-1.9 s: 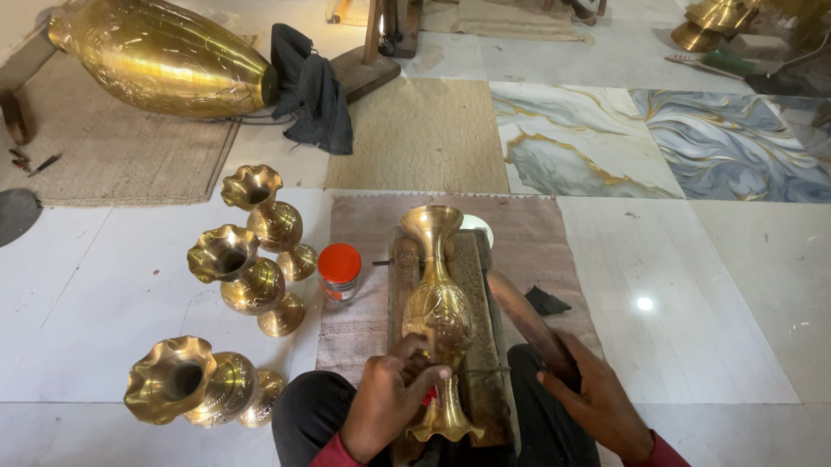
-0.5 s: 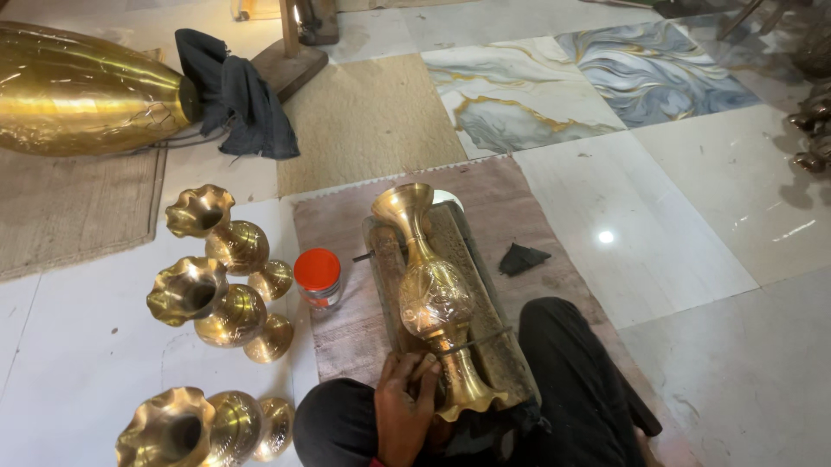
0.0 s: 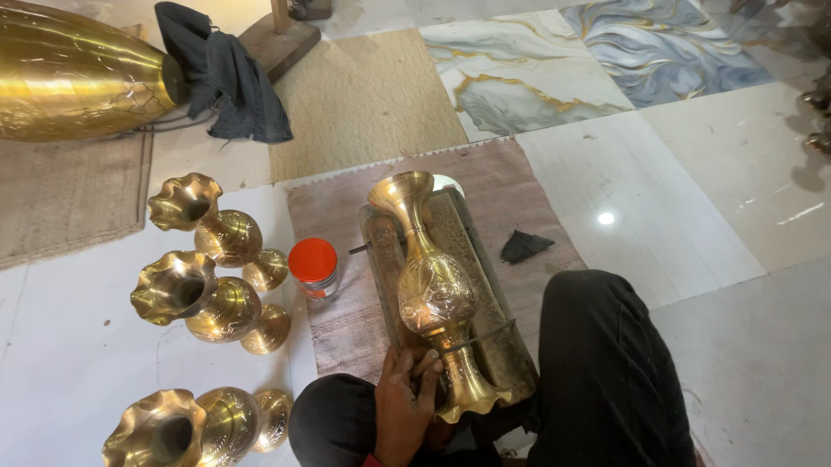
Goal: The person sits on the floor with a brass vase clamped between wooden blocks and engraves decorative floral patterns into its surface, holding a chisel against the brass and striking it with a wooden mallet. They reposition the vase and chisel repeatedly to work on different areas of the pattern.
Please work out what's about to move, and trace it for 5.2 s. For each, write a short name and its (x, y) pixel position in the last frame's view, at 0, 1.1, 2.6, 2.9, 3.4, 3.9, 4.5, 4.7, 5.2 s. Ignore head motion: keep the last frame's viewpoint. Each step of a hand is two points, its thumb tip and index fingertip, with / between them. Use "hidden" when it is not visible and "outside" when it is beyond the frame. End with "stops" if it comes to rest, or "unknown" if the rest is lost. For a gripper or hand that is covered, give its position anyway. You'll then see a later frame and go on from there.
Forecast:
engraved brass vase: (435, 292) (445, 293) (456, 293) (455, 282) (485, 324) (465, 286) (534, 254) (580, 227) (564, 439)
small metal chisel: hidden (423, 363) (446, 369) (449, 363) (466, 382) (483, 402) (479, 403) (440, 354) (410, 294)
dark cord loop: (478, 337) (478, 337) hidden hidden hidden hidden (517, 377) (490, 351) (481, 317)
left hand: (438, 362)/(429, 358) (447, 364)/(439, 359) (479, 379)/(453, 362) (474, 377)/(448, 359) (487, 410)/(484, 387) (505, 414)/(486, 388) (491, 406)/(474, 403) (459, 351)/(449, 363) (426, 301)/(420, 317)
right hand: (652, 429)/(671, 435) (460, 307)/(460, 265) (455, 334)/(470, 256) (453, 335)/(487, 239) (470, 395)/(562, 316) (472, 360)/(527, 250) (503, 341)/(580, 238) (588, 320)/(594, 221) (630, 422)/(572, 421)

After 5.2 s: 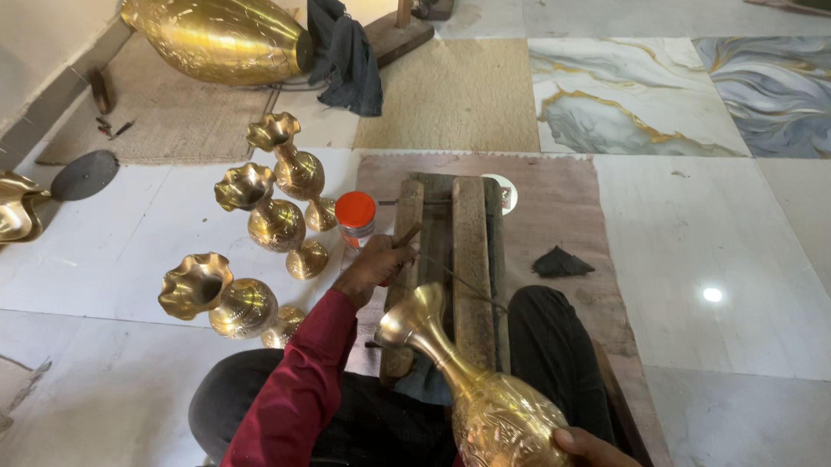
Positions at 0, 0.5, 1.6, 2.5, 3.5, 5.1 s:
engraved brass vase: (493, 409) (498, 386) (492, 408) (449, 419) (390, 324) (412, 280)
wooden mallet stick: (617, 402) (617, 402) (617, 402) (617, 402) hidden (643, 295)
small metal chisel: (404, 241) (405, 259) (385, 296) (381, 293) (389, 259) (396, 251)
dark cord loop: (461, 282) (471, 297) (459, 301) (460, 306) (465, 292) (465, 292)
left hand: (415, 251)/(408, 265) (422, 275)/(420, 270) (415, 320)/(390, 299) (409, 295)/(395, 284) (407, 262)/(400, 256) (410, 271)/(403, 251)
right hand: (558, 412)/(512, 401) (543, 368)/(490, 383) (522, 391)/(481, 391) (480, 383)/(452, 375) (558, 367)/(546, 369) (627, 327)/(622, 330)

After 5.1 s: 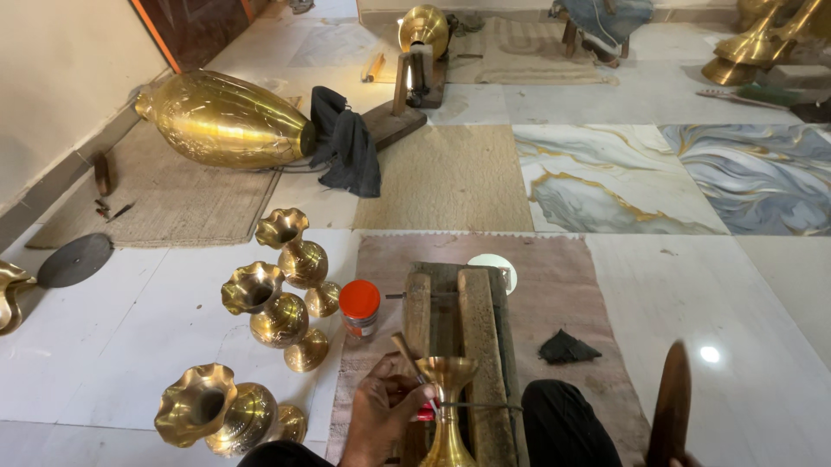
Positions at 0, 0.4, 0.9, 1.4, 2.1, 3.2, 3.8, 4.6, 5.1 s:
wooden mallet stick: (670, 409) (562, 370) (533, 355) (516, 328) (552, 342) (581, 384) (549, 350) (511, 353) (511, 356)
small metal chisel: (413, 367) (438, 387) (442, 387) (445, 392) (463, 382) (487, 402) (468, 386) (441, 391) (434, 391)
left hand: (430, 392)/(419, 366) (447, 408)/(439, 377) (451, 410)/(441, 374) (448, 417)/(439, 379) (463, 411)/(461, 375) (475, 424)/(495, 387) (464, 412)/(470, 373) (446, 416)/(438, 384) (441, 415)/(433, 392)
right hand: (652, 435)/(646, 435) (581, 422)/(584, 385) (572, 392)/(545, 334) (556, 365)/(520, 308) (576, 387)/(552, 326) (593, 437)/(601, 389) (572, 390)/(561, 330) (571, 365)/(507, 325) (575, 377)/(510, 327)

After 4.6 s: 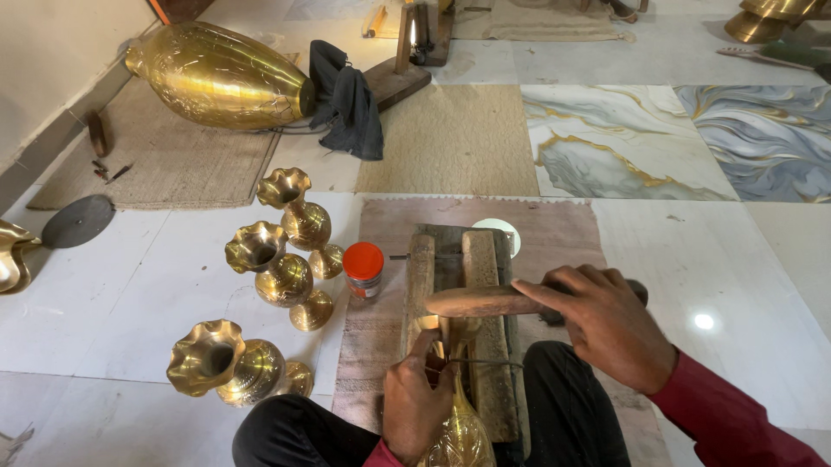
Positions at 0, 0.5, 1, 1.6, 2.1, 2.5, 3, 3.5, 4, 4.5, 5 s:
wooden mallet stick: (519, 300) (523, 305) (515, 299) (478, 275) (487, 288) (523, 298) (545, 332) (530, 317) (478, 279) (446, 277) (473, 293)
small metal chisel: (445, 344) (439, 344) (426, 345) (425, 343) (427, 342) (449, 346) (458, 346) (459, 348) (432, 344) (418, 349) (416, 350)
left hand: (450, 367)/(442, 337) (445, 366)/(438, 345) (438, 366)/(428, 355) (438, 365)/(431, 347) (440, 364)/(430, 334) (452, 368)/(452, 335) (456, 371)/(467, 343) (455, 372)/(464, 341) (438, 362)/(432, 337) (429, 370)/(417, 347) (430, 374)/(416, 353)
right hand: (576, 319)/(513, 279) (579, 330)/(516, 281) (563, 326)/(517, 279) (524, 298)/(481, 251) (538, 304)/(481, 271) (566, 320)/(522, 275) (591, 361)/(560, 312) (569, 342)/(534, 300) (527, 300)/(484, 256) (502, 297)/(444, 256) (520, 304)/(458, 280)

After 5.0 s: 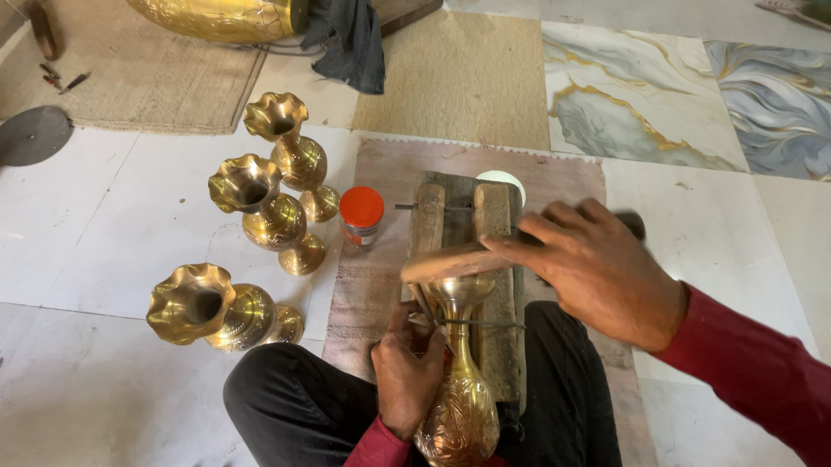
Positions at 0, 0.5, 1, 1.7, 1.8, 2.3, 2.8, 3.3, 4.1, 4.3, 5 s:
wooden mallet stick: (500, 253) (521, 365) (519, 393) (578, 322) (582, 313) (532, 261) (537, 266) (591, 276) (569, 305) (560, 292) (538, 260)
small metal chisel: (425, 307) (387, 339) (393, 351) (452, 310) (455, 309) (452, 307) (455, 306) (487, 309) (498, 314) (486, 310) (449, 311)
left hand: (438, 333)/(424, 311) (405, 346)/(389, 330) (413, 363)/(393, 344) (456, 331)/(446, 297) (459, 330)/(449, 292) (459, 332)/(449, 296) (460, 330)/(451, 294) (483, 329)/(493, 291) (481, 336)/(499, 302) (475, 336)/(484, 308) (457, 335)/(449, 304)
right hand: (551, 269)/(485, 238) (499, 419)/(513, 396) (498, 431)/(491, 425) (586, 379)/(584, 344) (602, 359)/(604, 314) (580, 300)/(555, 244) (579, 294)/(547, 244) (613, 327)/(600, 275) (607, 343)/(603, 291) (601, 325)/(592, 273) (581, 286)/(526, 241)

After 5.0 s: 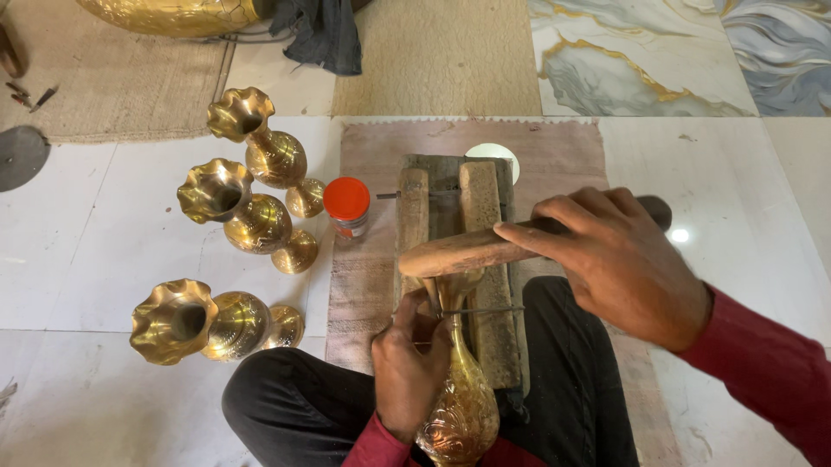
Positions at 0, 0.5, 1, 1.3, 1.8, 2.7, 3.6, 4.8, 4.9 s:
wooden mallet stick: (519, 241) (526, 251) (508, 230) (463, 209) (484, 210) (550, 261) (525, 239) (455, 227) (434, 218)
small metal chisel: (434, 301) (421, 301) (411, 298) (412, 297) (422, 295) (455, 296) (449, 294) (409, 301) (408, 302)
left hand: (443, 325)/(432, 294) (428, 317)/(419, 292) (429, 318)/(412, 282) (430, 317)/(411, 282) (437, 316)/(425, 280) (449, 322)/(456, 287) (448, 323)/(460, 296) (427, 322)/(404, 291) (426, 321)/(405, 294)
right hand: (567, 264)/(503, 223) (572, 277)/(512, 234) (561, 265)/(497, 213) (529, 243)/(475, 193) (547, 242)/(502, 190) (594, 290)/(559, 244) (570, 280)/(532, 235) (497, 226)/(431, 216) (487, 226)/(422, 205)

